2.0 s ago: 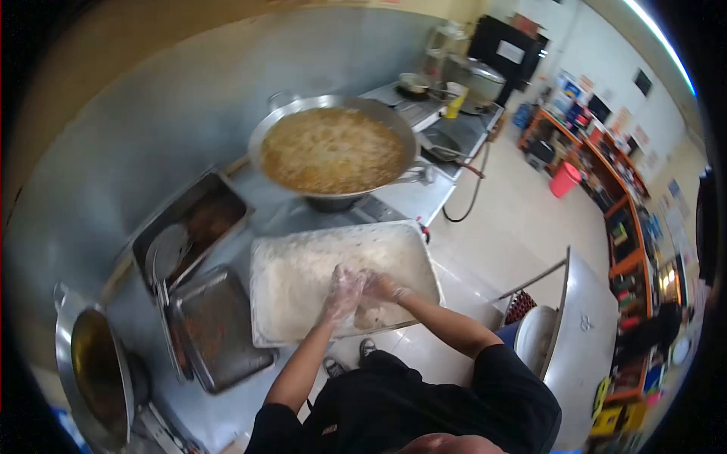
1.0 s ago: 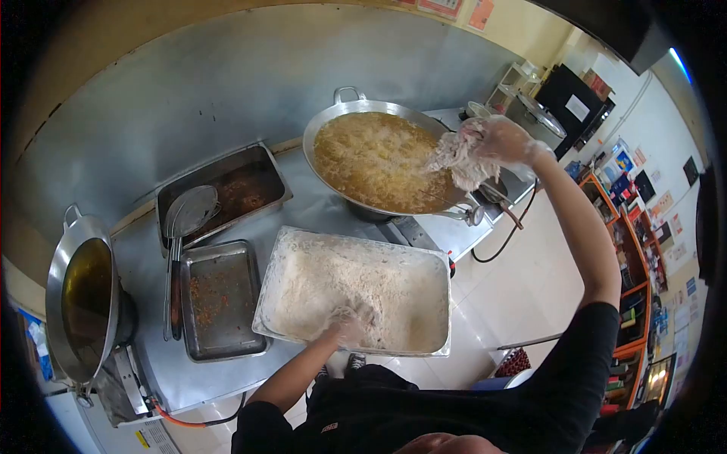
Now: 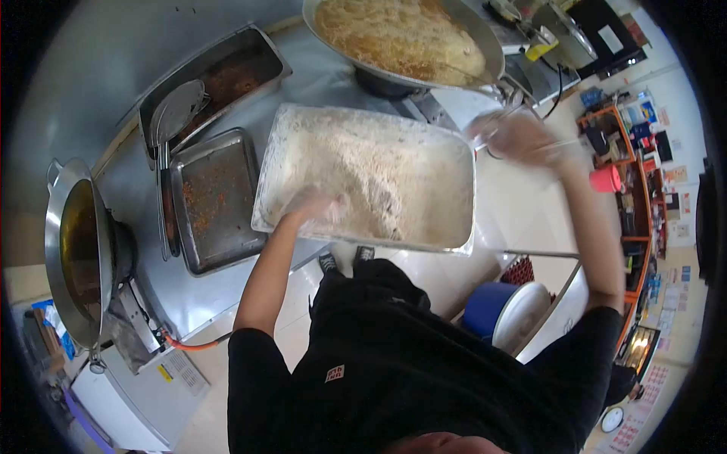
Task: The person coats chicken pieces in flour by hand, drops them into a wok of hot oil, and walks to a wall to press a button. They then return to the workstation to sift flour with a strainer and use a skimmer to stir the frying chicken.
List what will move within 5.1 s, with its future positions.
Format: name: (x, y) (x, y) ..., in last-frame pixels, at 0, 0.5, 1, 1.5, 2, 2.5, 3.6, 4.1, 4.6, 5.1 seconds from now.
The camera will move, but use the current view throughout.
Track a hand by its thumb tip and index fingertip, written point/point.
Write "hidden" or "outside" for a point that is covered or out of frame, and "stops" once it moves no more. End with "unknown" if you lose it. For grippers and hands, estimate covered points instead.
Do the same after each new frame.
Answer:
handful of floured chicken pieces: hidden (381, 191) (343, 178) (370, 179) (392, 15) (352, 31) outside hidden hidden hidden
left hand: (330, 200)/(326, 202) (315, 174)/(312, 165) (346, 189)/(350, 173) (307, 191)/(307, 181) (295, 184)/(294, 174) (293, 183)/(292, 175) (296, 184)/(294, 181) (301, 188)/(287, 178) (361, 206)/(356, 218) (363, 197)/(365, 204)
right hand: (482, 137)/(476, 133) (391, 187)/(393, 184) (346, 190)/(340, 173) (385, 186)/(379, 159) outside (362, 20)/(365, 15) outside outside (425, 198)/(430, 196) (398, 201)/(387, 188)

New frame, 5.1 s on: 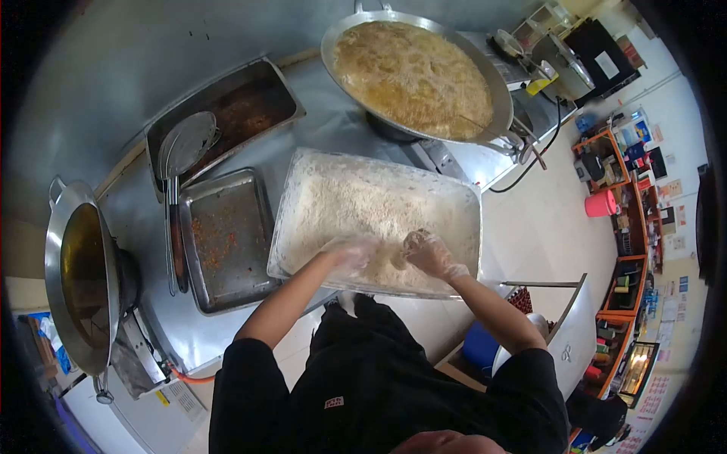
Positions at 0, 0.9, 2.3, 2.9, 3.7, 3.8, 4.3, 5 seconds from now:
rectangular metal flour tub: (378, 224) (378, 224) (408, 229) (389, 250) (382, 270) (385, 260) (380, 235) (555, 355)
handful of floured chicken pieces: (404, 252) (491, 175) hidden hidden hidden hidden hidden hidden
left hand: (377, 246)/(378, 253) (365, 232)/(354, 223) (362, 256)/(345, 259) (347, 259)/(341, 247) (349, 260)/(340, 255) (342, 240)/(331, 236) (279, 210)/(266, 208) (488, 319)/(493, 329)
right hand: (411, 251)/(401, 239) (514, 178)/(511, 160) (509, 207)/(503, 211) (460, 199)/(451, 200) (484, 225)/(468, 225) (494, 235)/(480, 232) (484, 259)/(482, 256) (596, 376)/(601, 373)

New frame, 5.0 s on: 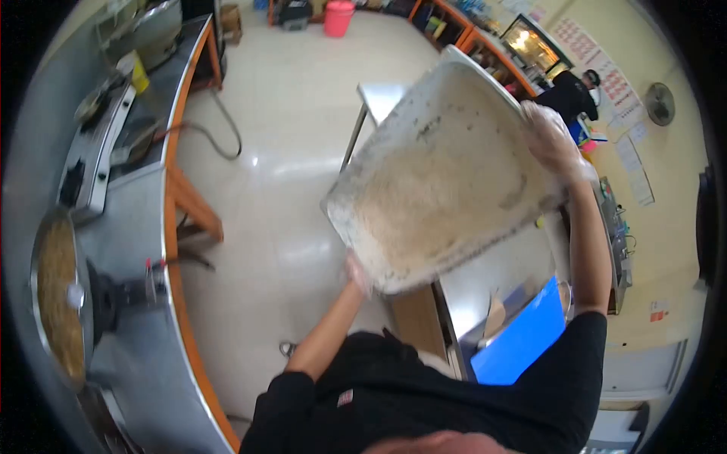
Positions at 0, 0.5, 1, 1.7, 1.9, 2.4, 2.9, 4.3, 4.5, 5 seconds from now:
rectangular metal flour tub: (449, 176) (514, 170) (478, 206) hidden hidden hidden hidden hidden hidden hidden
left hand: (352, 246)/(372, 238) (416, 195)/(433, 201) (436, 135)/(435, 142) (532, 442)/(524, 444) outside unknown
right hand: (527, 128)/(526, 116) (589, 141)/(589, 128) (533, 266)/(535, 269) outside outside outside outside unknown

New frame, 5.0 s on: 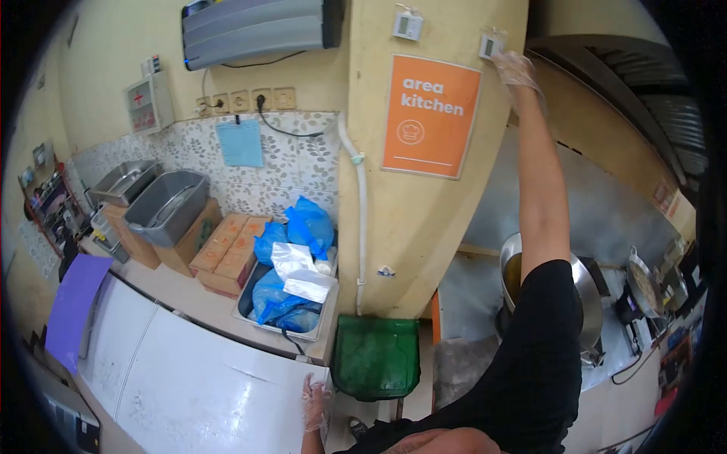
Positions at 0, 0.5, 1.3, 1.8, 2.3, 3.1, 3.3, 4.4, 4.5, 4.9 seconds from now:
left hand: (317, 385)/(309, 375) (242, 433)/(234, 428) (322, 426)/(297, 416) outside unknown
right hand: (493, 56)/(502, 59) (498, 55)/(505, 61) (372, 453)/(372, 446) outside unknown

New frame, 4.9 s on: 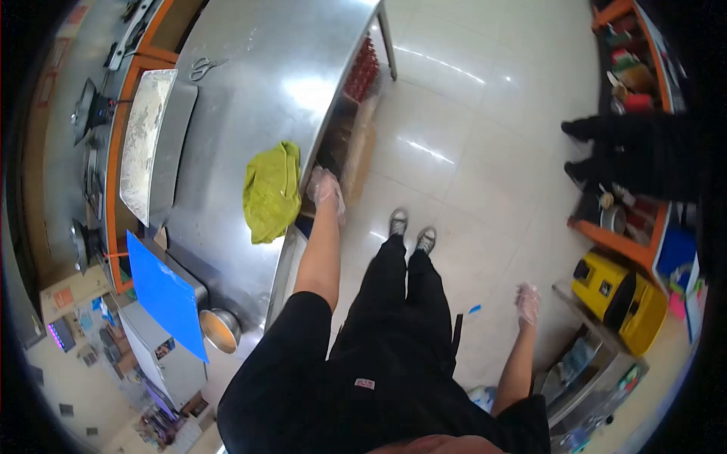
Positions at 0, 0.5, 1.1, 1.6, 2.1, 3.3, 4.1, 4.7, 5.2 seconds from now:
round mesh strainer with black handle: hidden hidden hidden (388, 229) (312, 332) (184, 388) (121, 306) (100, 230) (94, 189)
left hand: (324, 171)/(326, 171) (333, 178)/(331, 182) (332, 164)/(337, 161) (392, 277)/(403, 284) (353, 388)/(344, 375) (231, 428)/(234, 424) (135, 346)/(136, 341) (147, 302)/(151, 302) (131, 214)/(134, 211)
right hand: (527, 288)/(522, 293) (513, 329)/(512, 333) (520, 288)/(519, 291) (522, 274)/(518, 275) (359, 348)/(361, 344) (187, 385)/(191, 379) (130, 315)/(131, 311) (107, 244)/(108, 243) (98, 210)/(102, 202)

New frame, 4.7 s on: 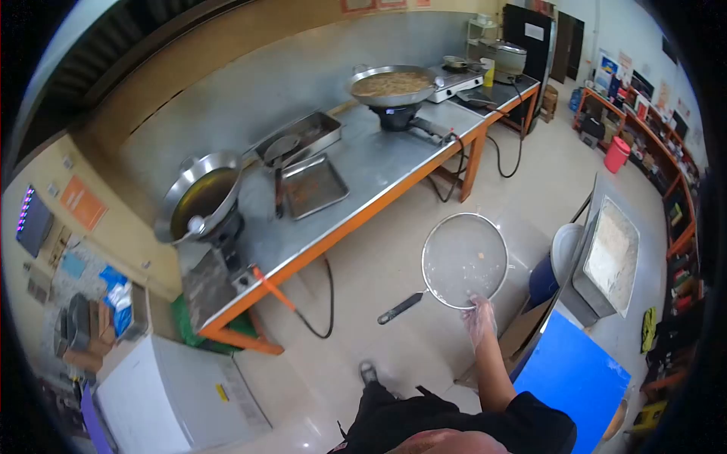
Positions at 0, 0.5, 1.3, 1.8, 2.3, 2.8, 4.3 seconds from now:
round mesh strainer with black handle: (465, 261) (558, 220) (616, 183) (604, 168) (596, 165) (597, 160) (601, 166)
left hand: (318, 407)/(321, 409) (373, 266)/(374, 266) (456, 146)/(458, 149) (439, 148)/(443, 149) (441, 144)/(443, 146) (448, 139)/(446, 144) (451, 139)/(449, 142)
right hand: (473, 296)/(471, 295) (547, 247)/(545, 244) (605, 200)/(602, 199) (597, 178)/(594, 180) (590, 172)/(588, 176) (591, 168)/(588, 171) (594, 175)/(592, 178)

